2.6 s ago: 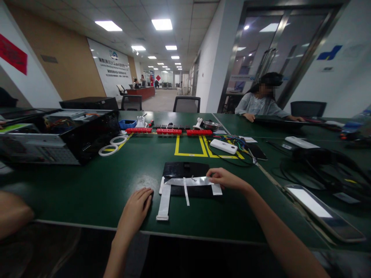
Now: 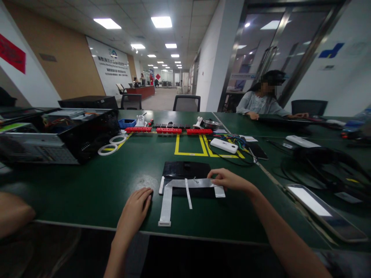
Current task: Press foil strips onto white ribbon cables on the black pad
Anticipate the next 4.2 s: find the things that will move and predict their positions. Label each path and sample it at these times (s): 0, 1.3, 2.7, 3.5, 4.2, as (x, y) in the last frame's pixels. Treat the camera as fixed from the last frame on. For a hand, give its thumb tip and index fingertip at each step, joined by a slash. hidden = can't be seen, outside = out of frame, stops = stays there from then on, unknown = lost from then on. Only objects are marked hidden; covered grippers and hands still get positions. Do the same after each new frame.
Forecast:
white ribbon cable with foil strip: (186, 183) (186, 184) (186, 184) (215, 137) (249, 152)
left hand: (151, 197)/(154, 190) (190, 205)/(190, 188) (149, 197)/(151, 189) (149, 199)/(151, 192) (150, 199)/(152, 192)
right hand: (211, 182)/(209, 181) (209, 185)/(208, 183) (210, 184)/(210, 183) (239, 154)/(241, 152) (263, 159)/(262, 159)

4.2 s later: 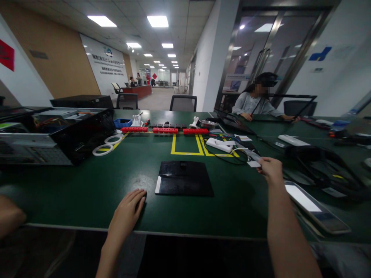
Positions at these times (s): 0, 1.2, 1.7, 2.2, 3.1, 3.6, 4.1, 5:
white ribbon cable with foil strip: (243, 151) (203, 161) (181, 179) (182, 180) (182, 181) (181, 180) (181, 175) (235, 150)
left hand: (146, 199)/(148, 192) (145, 199)/(148, 192) (144, 199)/(147, 192) (185, 203)/(186, 185) (187, 201)/(186, 187) (153, 192)/(155, 183) (141, 197)/(142, 189) (142, 198)/(143, 191)
right hand: (256, 158)/(255, 157) (230, 163)/(228, 162) (205, 179)/(204, 178) (204, 180)/(203, 179) (204, 180)/(203, 180) (204, 181)/(203, 180) (206, 175)/(205, 173) (245, 161)/(245, 157)

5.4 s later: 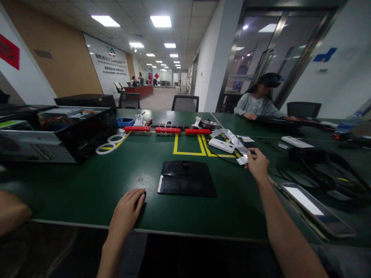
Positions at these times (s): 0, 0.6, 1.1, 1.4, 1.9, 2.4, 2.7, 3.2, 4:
white ribbon cable with foil strip: (233, 140) (208, 145) (185, 181) (184, 182) (185, 183) (185, 183) (185, 183) (184, 183) (239, 141)
left hand: (144, 196)/(146, 190) (144, 196)/(146, 190) (144, 196)/(146, 190) (150, 195)/(151, 186) (190, 200)/(190, 187) (190, 197)/(190, 189) (187, 196)/(188, 186) (146, 194)/(148, 188) (147, 195)/(149, 189)
right hand: (247, 154)/(246, 149) (237, 160)/(236, 157) (210, 181)/(208, 179) (209, 181)/(207, 179) (208, 183)/(207, 181) (208, 183)/(207, 181) (208, 183)/(207, 182) (208, 182)/(207, 182) (248, 153)/(251, 151)

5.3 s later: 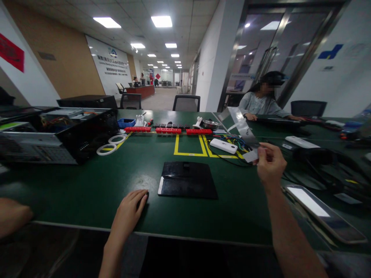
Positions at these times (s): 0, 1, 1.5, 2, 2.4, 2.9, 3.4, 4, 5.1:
white ribbon cable with foil strip: (241, 125) (184, 180) (186, 182) (185, 182) (185, 182) (184, 182) (231, 134) (254, 137) (186, 184)
left hand: (147, 197)/(150, 192) (164, 196)/(167, 187) (189, 200)/(190, 186) (190, 200)/(190, 188) (161, 194)/(162, 184) (145, 198)/(146, 192) stops
right hand: (259, 148)/(258, 143) (209, 181)/(208, 180) (208, 183)/(208, 182) (208, 183)/(207, 182) (208, 182)/(208, 182) (209, 181)/(207, 180) (248, 150)/(251, 148) (267, 153)/(268, 148) (213, 182)/(211, 181)

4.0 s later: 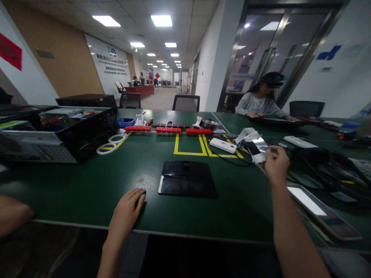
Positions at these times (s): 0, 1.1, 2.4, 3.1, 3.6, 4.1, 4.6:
white ribbon cable with foil strip: (253, 137) (186, 183) (185, 184) (185, 184) (185, 175) (250, 134) (255, 137)
left hand: (145, 196)/(147, 191) (145, 196)/(146, 191) (188, 200)/(189, 190) (153, 196)/(155, 188) stops
right hand: (266, 152)/(267, 147) (213, 181)/(211, 180) (208, 184)/(208, 183) (209, 185)/(208, 183) (210, 176)/(210, 175) (262, 150)/(266, 149) (267, 151)/(266, 147)

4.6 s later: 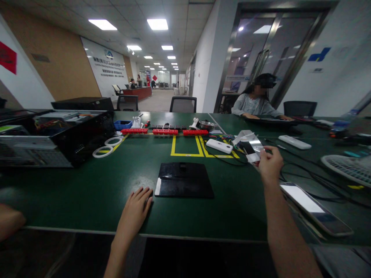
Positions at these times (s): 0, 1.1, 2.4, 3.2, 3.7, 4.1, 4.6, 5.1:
white ribbon cable with foil strip: (249, 137) (181, 185) (181, 185) (181, 185) (183, 171) (237, 132) (242, 141) (227, 147)
left hand: (151, 199)/(153, 190) (150, 198)/(154, 190) (184, 201)/(186, 190) (145, 195)/(149, 185) unknown
right hand: (261, 151)/(260, 147) (204, 184)/(205, 182) (204, 184)/(205, 183) (205, 184)/(205, 183) (208, 173)/(209, 171) (247, 150)/(251, 150) (253, 153)/(255, 152) (237, 152)/(235, 148)

